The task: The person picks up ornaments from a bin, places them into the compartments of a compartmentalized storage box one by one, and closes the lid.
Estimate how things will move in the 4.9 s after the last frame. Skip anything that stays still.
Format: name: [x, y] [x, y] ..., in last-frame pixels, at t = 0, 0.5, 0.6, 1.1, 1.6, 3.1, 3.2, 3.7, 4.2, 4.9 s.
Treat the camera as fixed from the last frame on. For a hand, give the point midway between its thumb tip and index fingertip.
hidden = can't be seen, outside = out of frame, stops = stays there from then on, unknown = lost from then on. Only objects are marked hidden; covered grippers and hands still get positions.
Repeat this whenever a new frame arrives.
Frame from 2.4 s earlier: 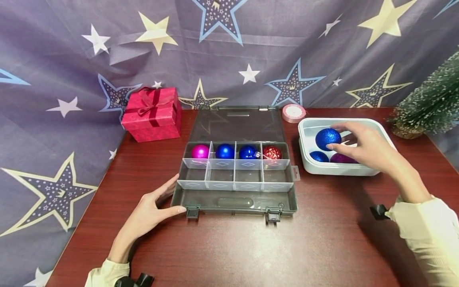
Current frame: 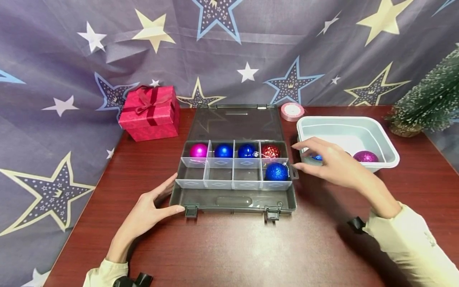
blue glitter ball ornament: [316, 156] [316, 156] [316, 156] [316, 156] [317, 155] [322, 139] [322, 138] [314, 135] [293, 138] [263, 148]
right hand: [290, 157] [326, 148] [328, 148] [318, 150] [313, 152] [319, 139] [320, 137] [312, 134] [292, 136] [261, 146]

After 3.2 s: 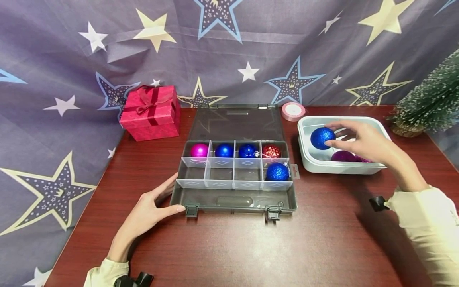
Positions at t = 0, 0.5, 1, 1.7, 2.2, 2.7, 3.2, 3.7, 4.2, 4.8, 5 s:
blue glitter ball ornament: [323, 138] [314, 135] [294, 138] [264, 148] [252, 156] [250, 160] [249, 172] stops
right hand: [321, 137] [313, 134] [292, 136] [262, 146] [250, 154] [246, 157] [247, 158] [265, 154] [301, 146] [338, 146] [343, 146]

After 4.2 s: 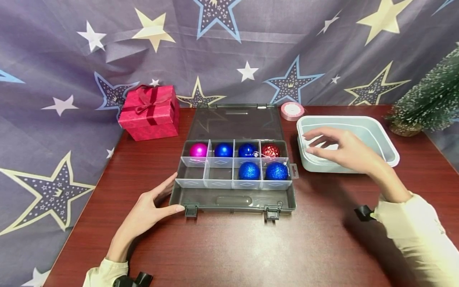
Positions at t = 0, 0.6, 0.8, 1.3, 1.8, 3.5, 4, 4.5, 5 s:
magenta glitter ball ornament: [341, 157] [341, 157] [341, 157] [341, 157] [340, 156] [320, 137] [305, 136] [283, 138] [264, 142]
right hand: [301, 145] [337, 145] [342, 146] [341, 149] [337, 152] [319, 135] [303, 133] [281, 135] [262, 138]

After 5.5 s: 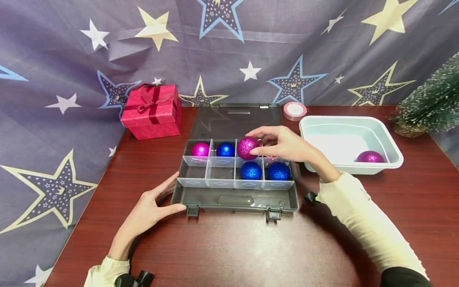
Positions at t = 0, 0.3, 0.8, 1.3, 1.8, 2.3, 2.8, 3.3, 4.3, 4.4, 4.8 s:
magenta glitter ball ornament: [249, 147] [239, 152] [230, 155] [224, 157] [224, 171] stops
magenta glitter ball ornament: [370, 158] [370, 158] [370, 158] [370, 158] [370, 158] [370, 158] [370, 158] [370, 158] [364, 156] [361, 156] [354, 154]
right hand: [245, 146] [236, 150] [227, 152] [220, 153] [232, 150] [271, 145] [317, 144] [351, 143] [363, 151] [362, 150] [351, 152]

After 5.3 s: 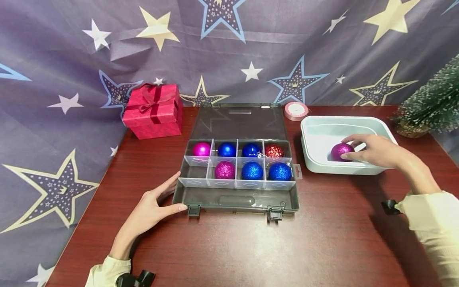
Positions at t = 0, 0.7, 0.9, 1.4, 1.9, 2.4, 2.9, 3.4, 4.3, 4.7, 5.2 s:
magenta glitter ball ornament: [343, 153] [331, 140] [326, 139] [311, 137] [287, 138] [262, 142] [240, 146] [222, 151] [199, 159] [195, 169] [195, 169]
right hand: [337, 150] [328, 138] [324, 138] [308, 137] [283, 137] [260, 140] [237, 145] [217, 148] [193, 157] [196, 153] [228, 138]

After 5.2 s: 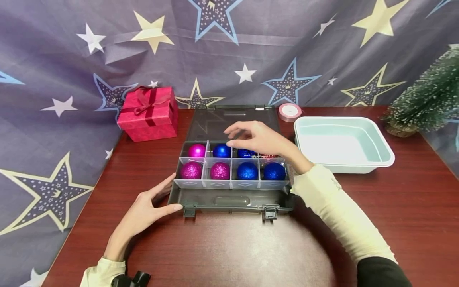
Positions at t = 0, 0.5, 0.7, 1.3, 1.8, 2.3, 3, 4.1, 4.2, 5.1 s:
translucent gray storage box lid: [235, 124] [235, 124] [235, 124] [235, 124] [235, 124] [235, 123] [235, 115] [232, 107] [232, 108] [229, 140]
left hand: [174, 188] [171, 159] [167, 139] [178, 114] [182, 112] [180, 113] [176, 107] [159, 108] [157, 110] [152, 145]
right hand: [223, 139] [264, 122] [271, 112] [267, 108] [264, 111] [266, 108] [266, 100] [293, 94] [295, 96] [296, 139]

